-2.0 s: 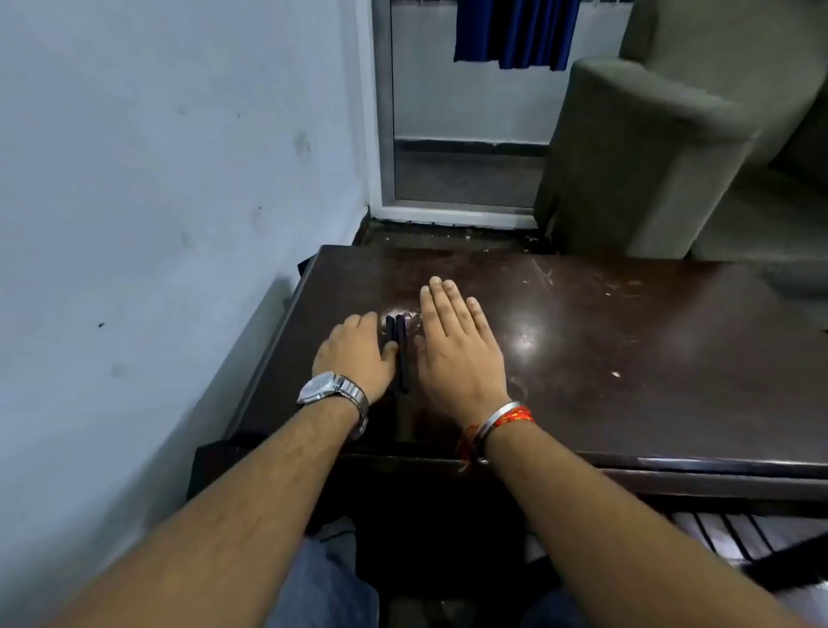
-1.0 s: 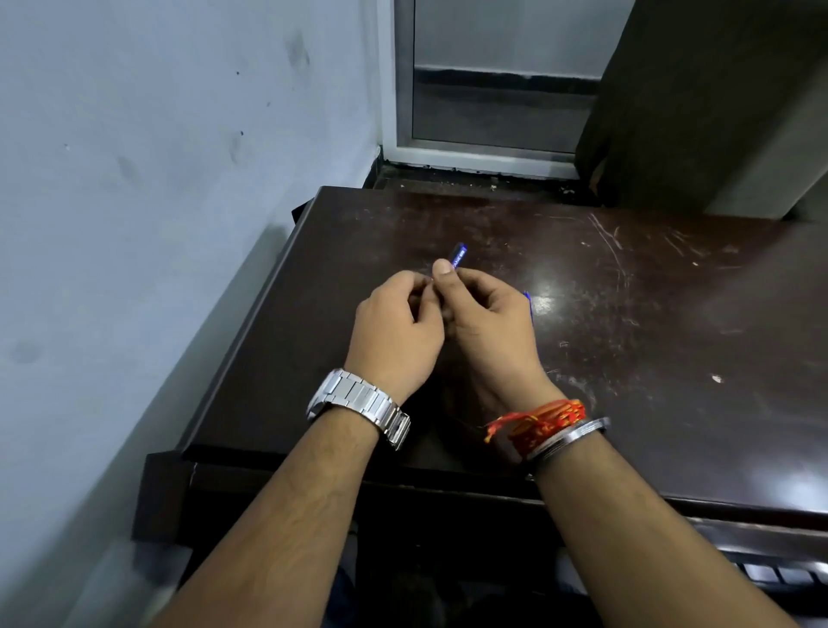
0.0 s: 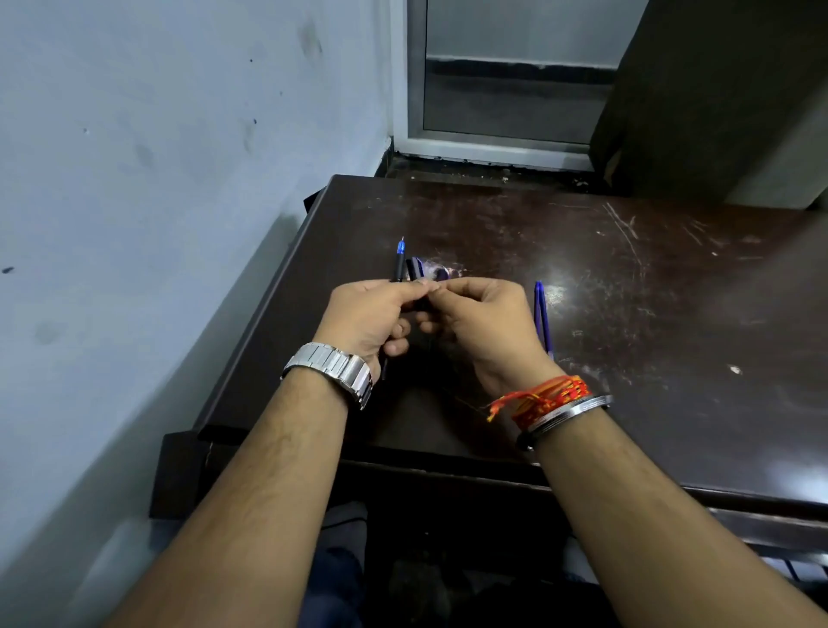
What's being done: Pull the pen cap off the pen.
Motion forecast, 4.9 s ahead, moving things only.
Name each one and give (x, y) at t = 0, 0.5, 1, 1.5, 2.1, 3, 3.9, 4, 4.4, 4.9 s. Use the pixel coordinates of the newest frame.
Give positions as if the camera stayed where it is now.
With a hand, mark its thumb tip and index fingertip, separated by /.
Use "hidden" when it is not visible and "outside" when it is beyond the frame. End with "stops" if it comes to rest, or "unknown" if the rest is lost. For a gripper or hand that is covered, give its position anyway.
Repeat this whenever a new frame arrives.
black pen barrel: (388, 339) (415, 325) (443, 310) (451, 303) (459, 311) (466, 300) (468, 294) stops
black pen grip section with blue tip: (399, 260) (396, 277) (454, 267) (457, 260) (468, 261) (477, 256) stops
left hand: (431, 288)/(429, 297) (403, 303)/(387, 321) (458, 307)/(448, 307) (464, 300)/(457, 298) (487, 301)/(467, 292) (490, 300)/(475, 290) (486, 298)/(475, 293) (482, 298)/(473, 288) stops
right hand: (425, 292)/(418, 302) (449, 282)/(441, 299) (445, 266)/(445, 281) (443, 267)/(460, 266) (471, 255)/(467, 252) (479, 260)/(484, 245) (467, 245)/(480, 243) (467, 254)/(479, 243) (467, 252)/(478, 245) (478, 259)/(478, 247)

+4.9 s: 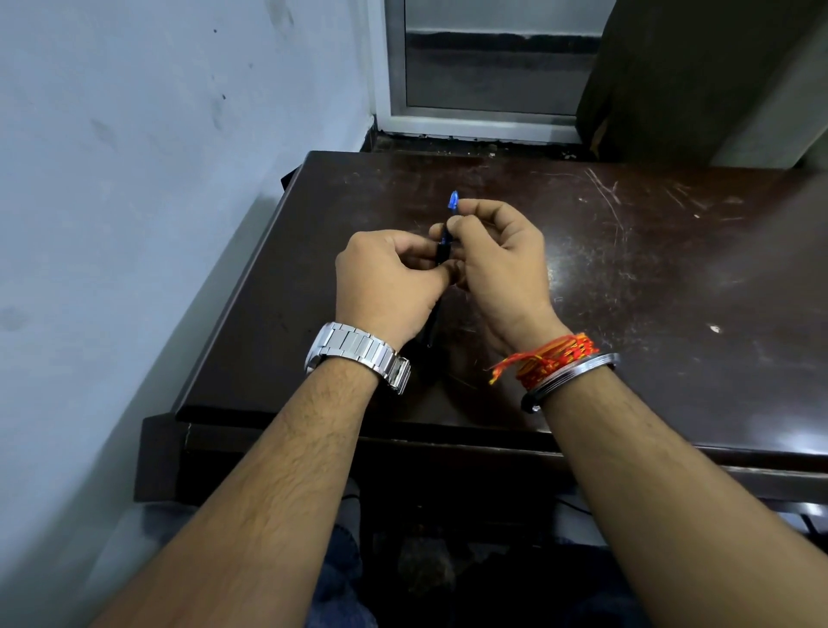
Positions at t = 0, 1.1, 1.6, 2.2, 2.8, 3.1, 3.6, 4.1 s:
black pen barrel: (440, 259) (441, 261) (440, 260) (441, 256) (440, 259) (442, 258) (427, 264) (392, 247)
black pen grip section with blue tip: (450, 216) (449, 214) (450, 215) (451, 211) (451, 216) (453, 215) (516, 184) (430, 253)
blue ink refill: hidden hidden hidden hidden hidden hidden (447, 230) (398, 215)
left hand: (459, 264)/(447, 251) (457, 264)/(449, 254) (462, 262)/(447, 252) (457, 263)/(450, 257) (461, 263)/(450, 251) (460, 260)/(452, 250) (446, 264)/(442, 265) (432, 246)/(433, 262)
right hand: (453, 225)/(452, 212) (439, 225)/(444, 220) (453, 227)/(450, 210) (437, 213)/(451, 207) (452, 228)/(451, 210) (446, 224)/(452, 209) (510, 189)/(522, 178) (431, 258)/(426, 249)

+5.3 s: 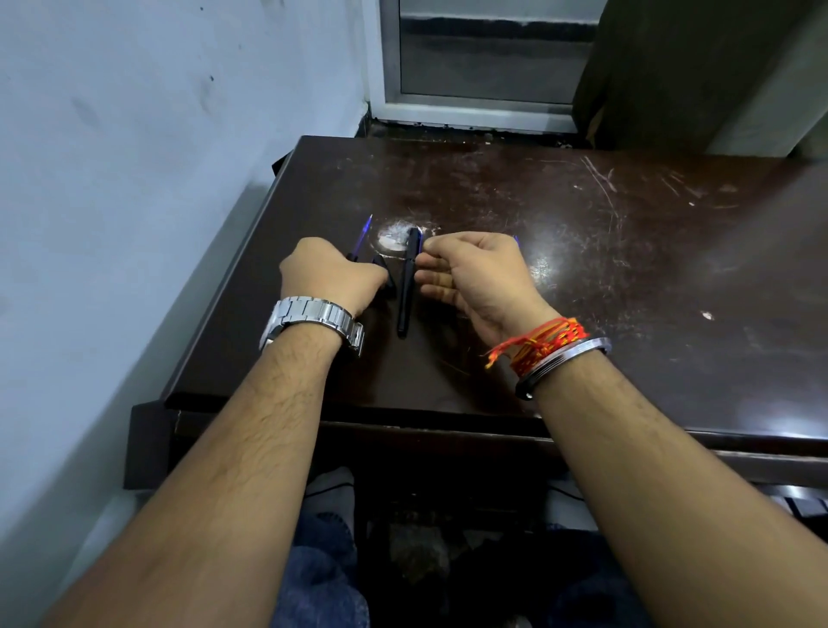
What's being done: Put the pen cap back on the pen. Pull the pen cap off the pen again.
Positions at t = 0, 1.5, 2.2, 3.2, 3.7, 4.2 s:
black pen barrel: (351, 259) (378, 239) (347, 265) (405, 239) (424, 250) (437, 253)
blue ink refill: (362, 236) (421, 218) (367, 268) hidden hidden hidden
blue ink refill: hidden hidden hidden hidden (512, 266) (499, 237)
left hand: (373, 272)/(355, 281) (400, 238)/(386, 260) (355, 281)/(337, 293) (406, 243)/(401, 271) (447, 255)/(436, 249) (460, 258)/(444, 252)
right hand: (424, 245)/(419, 250) (437, 220)/(432, 237) (449, 234)/(443, 238) (490, 265)/(493, 261) (507, 271)/(519, 270) (500, 250)/(508, 271)

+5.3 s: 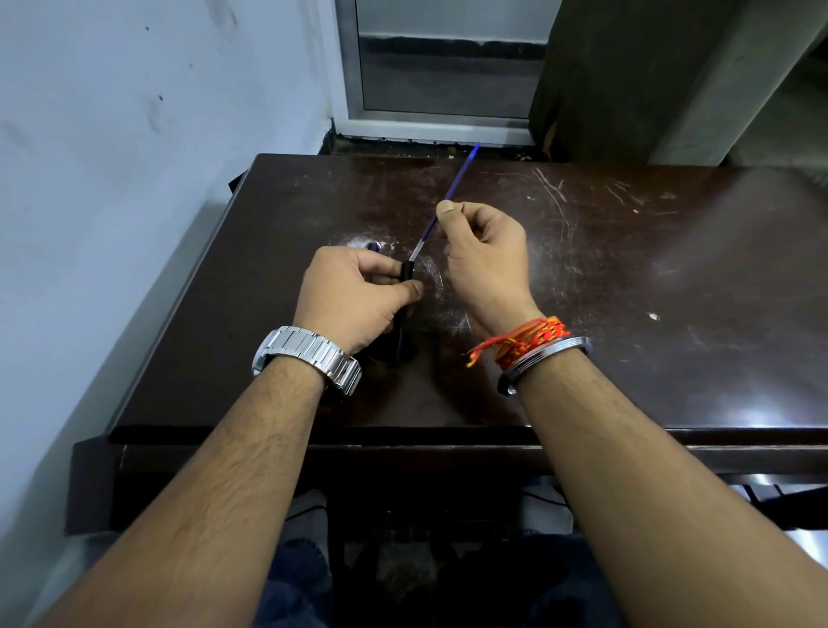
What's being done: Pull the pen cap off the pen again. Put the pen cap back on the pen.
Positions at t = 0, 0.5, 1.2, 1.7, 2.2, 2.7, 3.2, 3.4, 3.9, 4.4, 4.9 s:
black pen barrel: (402, 295) (382, 285) (308, 226) (321, 229) (250, 238) (265, 258) (338, 250) (376, 259) (391, 291) (400, 289) (398, 290)
black pen grip section with blue tip: (331, 295) (331, 295) (331, 295) (347, 279) (364, 263) (374, 254) (391, 241) (401, 229) (453, 201) (450, 199) (455, 195)
blue ink refill: (445, 201) (384, 215) (303, 191) (317, 193) (256, 196) (270, 232) (346, 222) (386, 226) (412, 236) (419, 244) (420, 243)
left hand: (426, 284)/(419, 278) (405, 256)/(394, 247) (325, 220)/(320, 221) (339, 226)/(336, 226) (259, 246)/(270, 254) (264, 276)/(276, 279) (356, 254)/(364, 246) (396, 268)/(396, 261) (412, 285)/(411, 279) (418, 292)/(422, 282) (416, 294)/(413, 285)
right hand: (441, 202)/(435, 225) (416, 235)/(414, 261) (335, 299)/(347, 295) (344, 306)/(357, 304) (382, 271)/(393, 278) (392, 259)/(396, 276) (398, 252)/(404, 264) (401, 244)/(414, 265) (443, 220)/(432, 214) (438, 209)/(432, 217) (444, 205)/(434, 211)

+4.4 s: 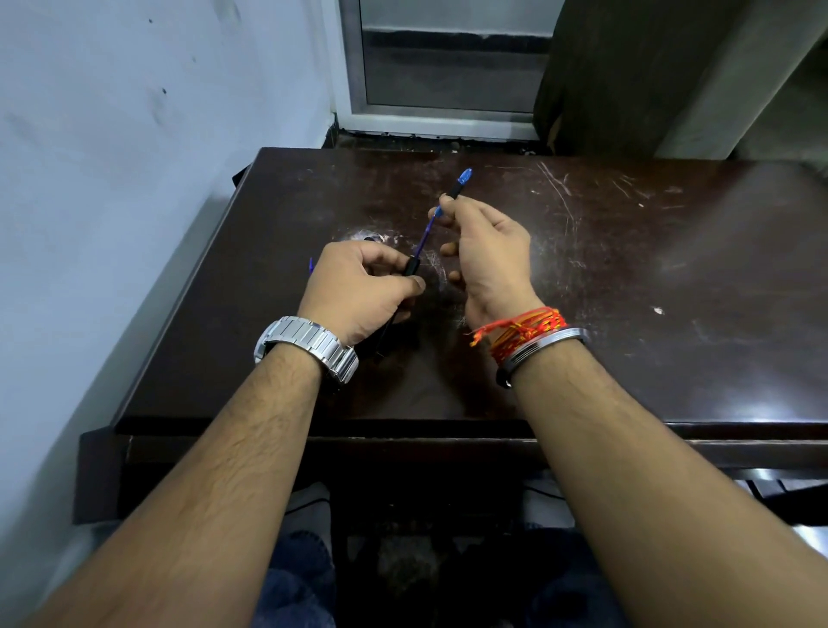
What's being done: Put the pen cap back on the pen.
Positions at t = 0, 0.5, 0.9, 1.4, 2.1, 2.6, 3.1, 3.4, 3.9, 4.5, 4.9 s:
black pen grip section with blue tip: (454, 192) (459, 187) (455, 194) (445, 198) (412, 220) (414, 218) (417, 215) stops
left hand: (422, 286)/(426, 275) (419, 287)/(416, 279) (418, 287)/(420, 273) (421, 280)/(425, 267) (424, 262)/(420, 246) (423, 261)/(419, 250) (431, 262)/(407, 249) (428, 265)/(409, 249) (424, 257)/(413, 243) (432, 256)/(408, 245) (429, 254)/(420, 244)
right hand: (442, 202)/(436, 210) (448, 198)/(438, 204) (443, 203)/(435, 214) (434, 213)/(424, 222) (409, 233)/(398, 243) (399, 235)/(412, 234) (402, 227)/(417, 218) (406, 228)/(418, 220) stops

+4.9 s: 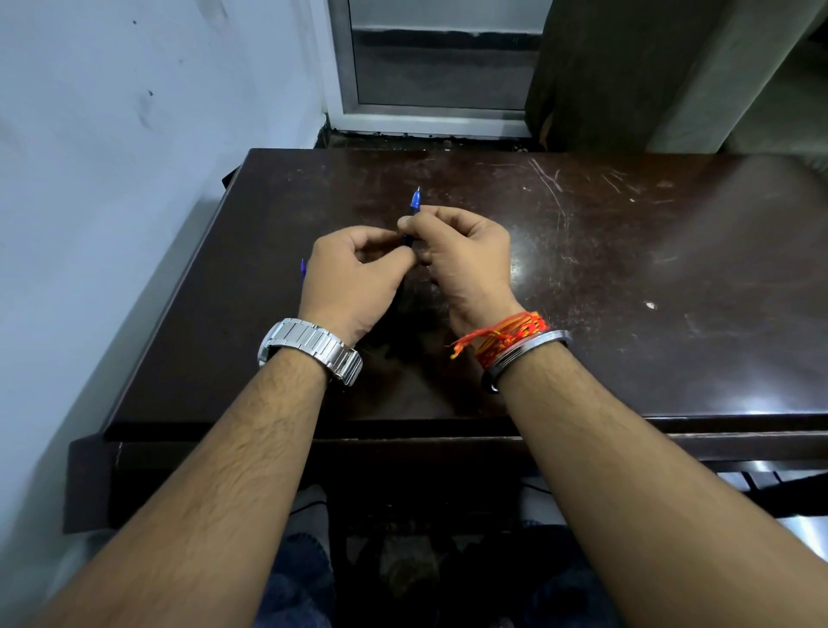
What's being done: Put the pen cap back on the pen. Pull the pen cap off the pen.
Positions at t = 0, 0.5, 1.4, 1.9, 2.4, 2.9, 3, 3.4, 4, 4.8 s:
black pen barrel: (400, 285) (403, 282) (351, 273) (323, 241) (331, 236) (363, 282) (383, 290) (403, 300) (400, 292) (397, 270)
black pen cap with blue clip: hidden hidden hidden (350, 291) (353, 285) (412, 210) (433, 191) (446, 187) (426, 197) (418, 220)
black pen grip section with blue tip: (413, 212) (414, 213) (347, 205) (324, 222) (329, 214) (368, 210) (393, 220) (422, 237) (415, 233) hidden
left hand: (419, 253)/(410, 242) (422, 257)/(415, 250) (362, 232)/(354, 240) (333, 246)/(333, 262) (336, 241)/(340, 253) (375, 251)/(375, 254) (395, 262)/(397, 265) (415, 276)/(416, 280) (415, 268)/(416, 271) (407, 266)/(403, 269)
right hand: (400, 226)/(407, 221) (401, 230)/(406, 221) (435, 221)/(427, 234) (363, 276)/(367, 271) (350, 292)/(366, 295) (414, 225)/(412, 228) (432, 213)/(439, 208) (442, 203)/(437, 198) (423, 214)/(418, 219) (403, 232)/(405, 194)

